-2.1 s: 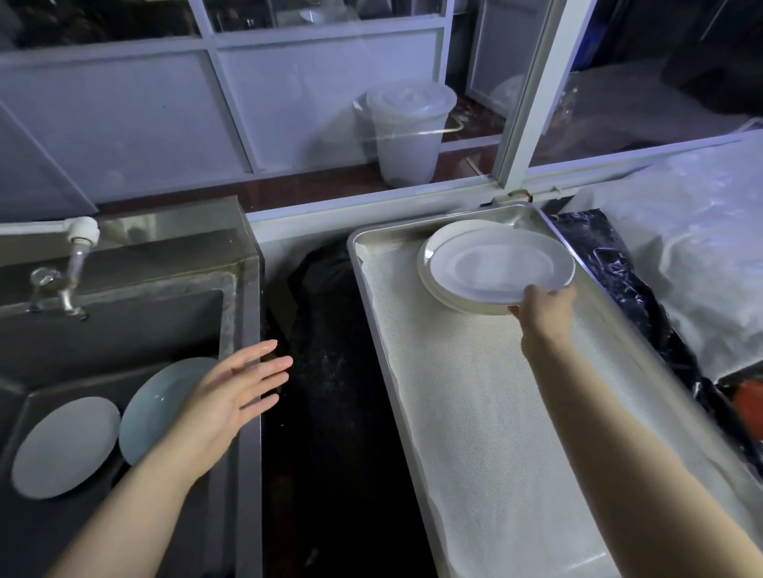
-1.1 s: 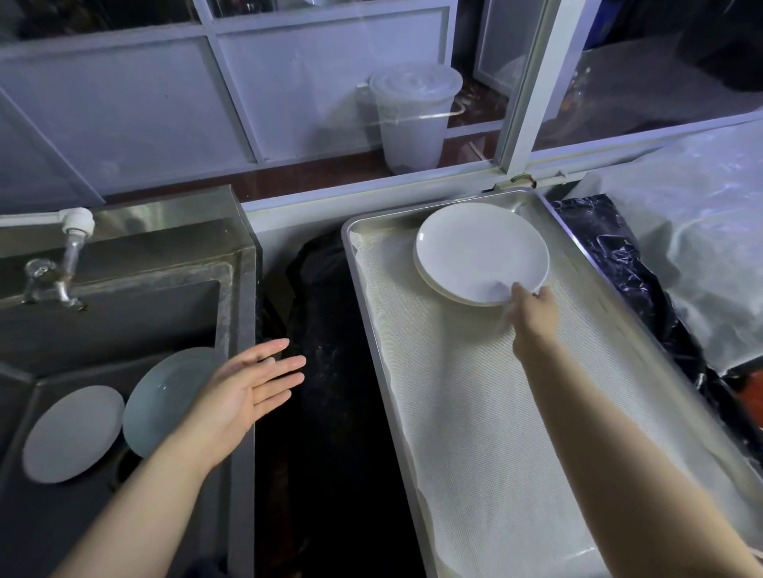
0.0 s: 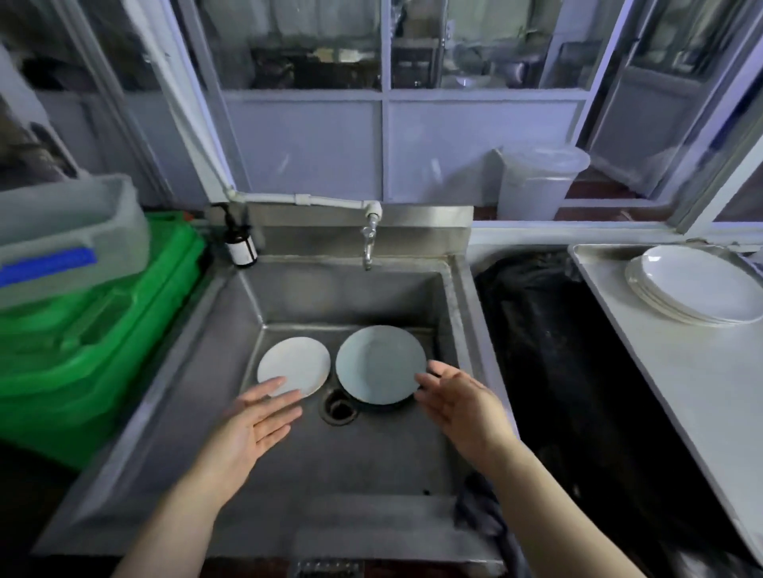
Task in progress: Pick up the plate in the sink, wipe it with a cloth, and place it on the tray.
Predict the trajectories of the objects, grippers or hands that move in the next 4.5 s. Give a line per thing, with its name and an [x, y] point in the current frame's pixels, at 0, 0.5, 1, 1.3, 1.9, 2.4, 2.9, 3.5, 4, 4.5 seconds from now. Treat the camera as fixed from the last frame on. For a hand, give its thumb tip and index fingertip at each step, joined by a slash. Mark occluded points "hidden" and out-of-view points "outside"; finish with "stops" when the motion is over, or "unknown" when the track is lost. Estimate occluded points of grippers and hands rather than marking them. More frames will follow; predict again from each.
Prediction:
white plate: [293, 367] [293, 367] [293, 367] [293, 367] [291, 364] [266, 370] [238, 393] [290, 380] [365, 400] [349, 354]
dark gray cloth: [486, 518] [486, 518] [486, 518] [486, 518] [486, 518] [486, 518] [486, 518] [486, 518] [498, 498] [491, 438]
left hand: [274, 404]/[286, 382] [140, 432]/[154, 412] [189, 412]/[198, 400] [221, 403]/[227, 395] [223, 401]/[229, 392] [207, 380]/[214, 386] [215, 416]/[216, 404] [272, 420]/[265, 390] [344, 440]/[332, 431] [326, 400]/[329, 392]
right hand: [433, 381]/[427, 366] [305, 391]/[312, 390] [302, 407]/[297, 407] [307, 398]/[301, 395] [296, 386]/[301, 385] [280, 394]/[277, 397] [261, 431]/[259, 432] [404, 465]/[401, 465] [474, 512]/[486, 454] [478, 423]/[485, 375]

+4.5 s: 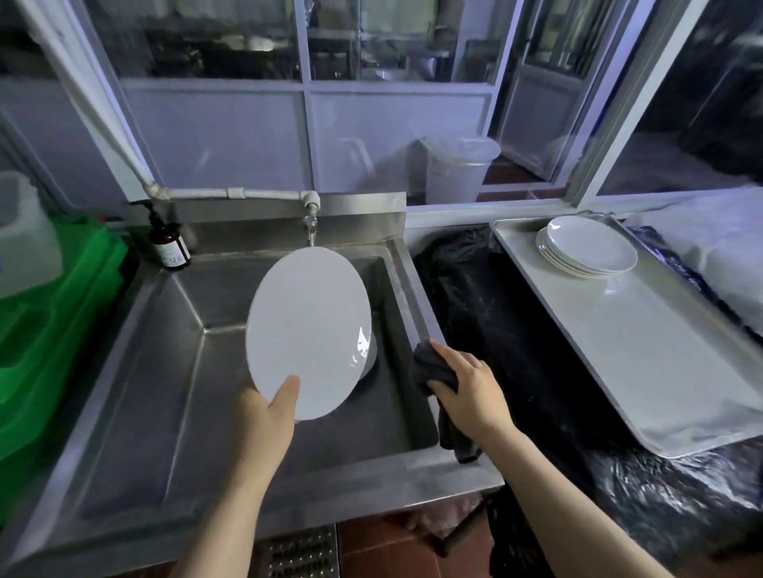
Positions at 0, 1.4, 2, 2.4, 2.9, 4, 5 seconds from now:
white plate: [309, 333] [204, 104] [147, 176] [211, 207] [166, 215] [139, 209] [294, 143]
dark gray cloth: [444, 387] [256, 73] [235, 150] outside [89, 132] [181, 291] [347, 227]
left hand: [293, 376]/[296, 368] [194, 191]/[170, 153] [135, 254]/[118, 214] [180, 286]/[175, 256] [161, 298]/[154, 250] [103, 286]/[97, 236] [187, 201]/[191, 111]
right hand: [431, 378]/[433, 336] [292, 109]/[259, 27] [259, 170]/[234, 101] [58, 209]/outside [131, 158]/[81, 67] [234, 307]/[172, 267] [324, 119]/[321, 131]

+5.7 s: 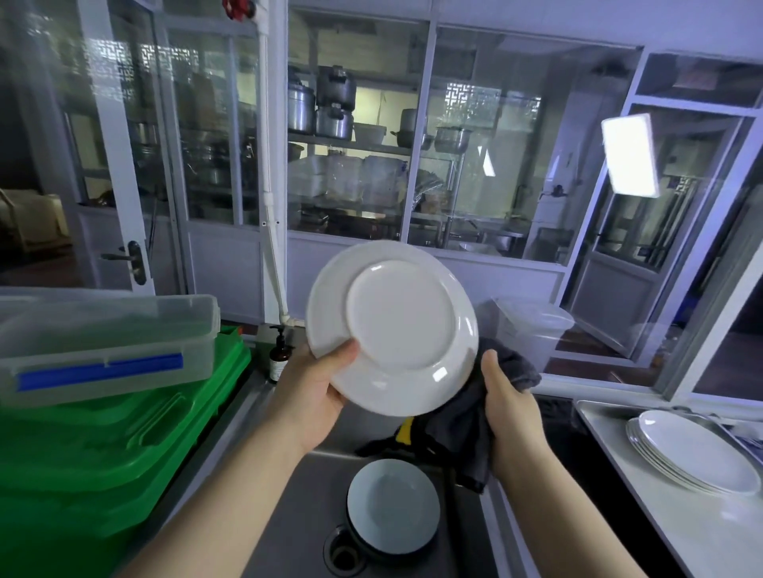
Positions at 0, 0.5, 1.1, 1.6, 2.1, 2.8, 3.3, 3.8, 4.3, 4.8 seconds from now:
white plate: [392, 328] [420, 330] [404, 391] [395, 346] [390, 343] [378, 317] [383, 349] [386, 291] [404, 320] [431, 289]
dark gray cloth: [465, 417] [481, 339] [416, 356] [452, 375] [422, 363] [466, 357] [482, 345] [453, 337] [500, 332] [482, 351]
left hand: [369, 354]/[368, 325] [400, 367]/[386, 370] [395, 401]/[402, 386] [372, 363]/[381, 349] [382, 358]/[385, 332] [351, 346]/[355, 319] [317, 313]/[334, 314] [320, 280]/[329, 281] [333, 268]/[346, 281] [360, 303]/[371, 313]
right hand: [477, 349]/[473, 368] [488, 294]/[480, 281] [369, 381]/[372, 309] [453, 339]/[468, 303] [402, 339]/[407, 287] [478, 306]/[458, 307] [446, 310]/[448, 308] [461, 285]/[463, 294] [483, 283]/[483, 288] [456, 312]/[483, 302]

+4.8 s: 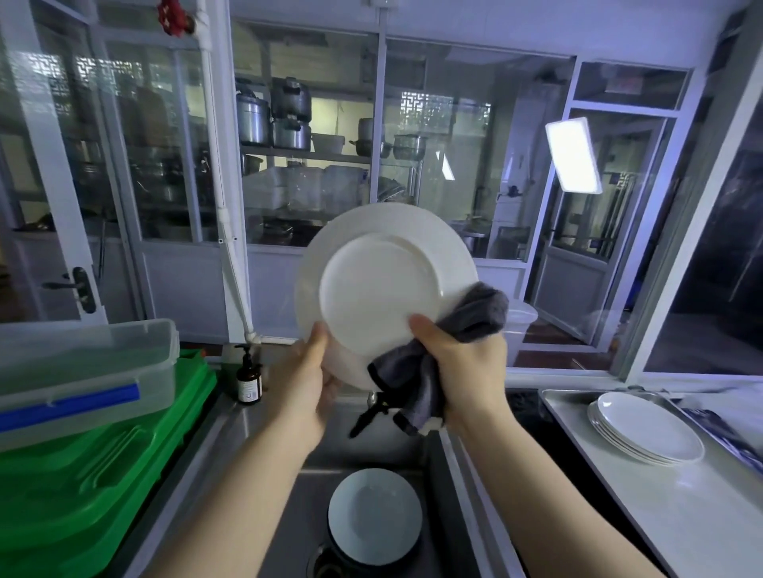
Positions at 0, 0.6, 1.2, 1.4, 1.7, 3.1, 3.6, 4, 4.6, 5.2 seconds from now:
white plate: [386, 298] [329, 364] [360, 431] [342, 419] [358, 441] [464, 531] [599, 479] [680, 430] [666, 410] [666, 415]
dark gray cloth: [435, 355] [393, 391] [345, 373] [395, 374] [429, 416] outside stops
left hand: [318, 317]/[330, 327] [297, 397]/[310, 364] [321, 479]/[325, 442] [313, 485]/[326, 443] [324, 498]/[337, 455] outside/[432, 543] [540, 506]/[534, 464] [579, 442]/[580, 420] [563, 433]/[565, 416] [563, 439]/[565, 420]
right hand: [410, 319]/[437, 306] [402, 429]/[366, 390] [306, 416]/[312, 339] [359, 363]/[387, 310] [414, 381]/[416, 370] outside/[504, 549] [640, 547]/[630, 516] [706, 481]/[706, 464] [687, 444]/[688, 437] [686, 457]/[682, 460]

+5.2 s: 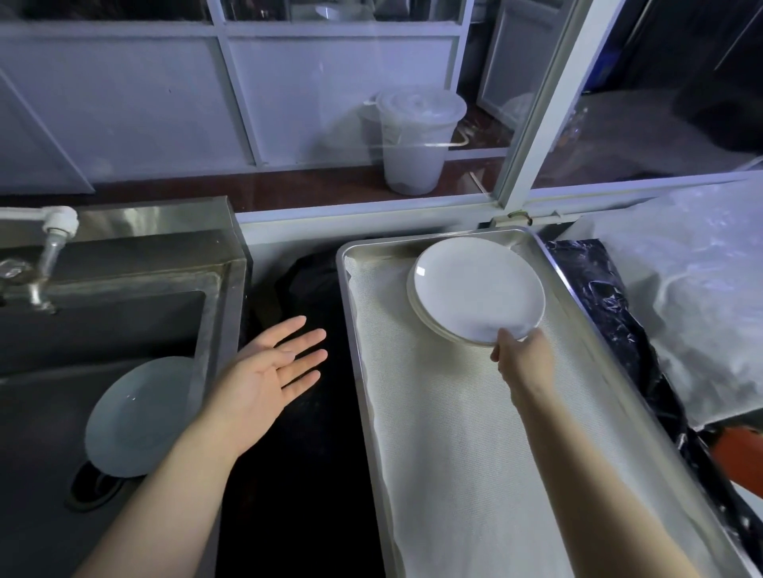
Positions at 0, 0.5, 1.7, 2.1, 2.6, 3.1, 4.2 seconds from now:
pale blue deep plate: [143, 415] [143, 415] [143, 415] [154, 414] [166, 418] [112, 415] outside
left hand: [288, 356]/[304, 321] [238, 391]/[257, 351] outside [26, 458]/[29, 448] [101, 437]/[97, 432] [35, 452]/[22, 442] outside
right hand: [505, 337]/[501, 340] [451, 384]/[430, 392] [114, 458]/[127, 450] [174, 417]/[206, 404] [195, 414]/[226, 398] [136, 419]/[161, 397] outside

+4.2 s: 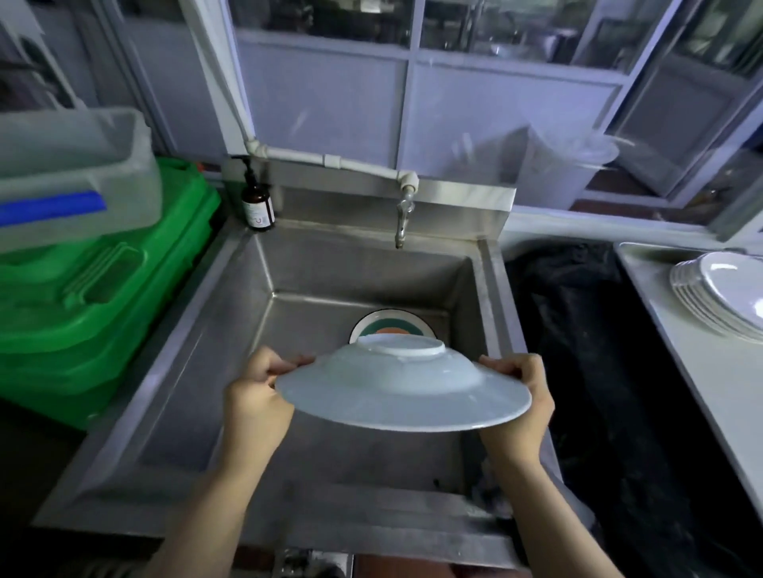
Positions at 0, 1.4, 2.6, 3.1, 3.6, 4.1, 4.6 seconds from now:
pale blue deep plate: [402, 384] [364, 418] [339, 405] [309, 367] [229, 286] [236, 288] [266, 290]
dark gray cloth: [495, 491] [495, 491] [474, 404] [308, 385] [249, 364] [279, 274] [350, 218]
left hand: [301, 382]/[290, 384] [293, 501]/[315, 471] [320, 493]/[323, 431] [269, 456]/[285, 393] [184, 370]/[186, 310] [168, 368]/[197, 303] [197, 379]/[231, 307]
right hand: [477, 383]/[489, 373] [448, 415]/[446, 389] [484, 392]/[479, 353] [278, 378]/[250, 349] [185, 345]/[160, 311] [224, 266]/[224, 223] [315, 205]/[334, 145]

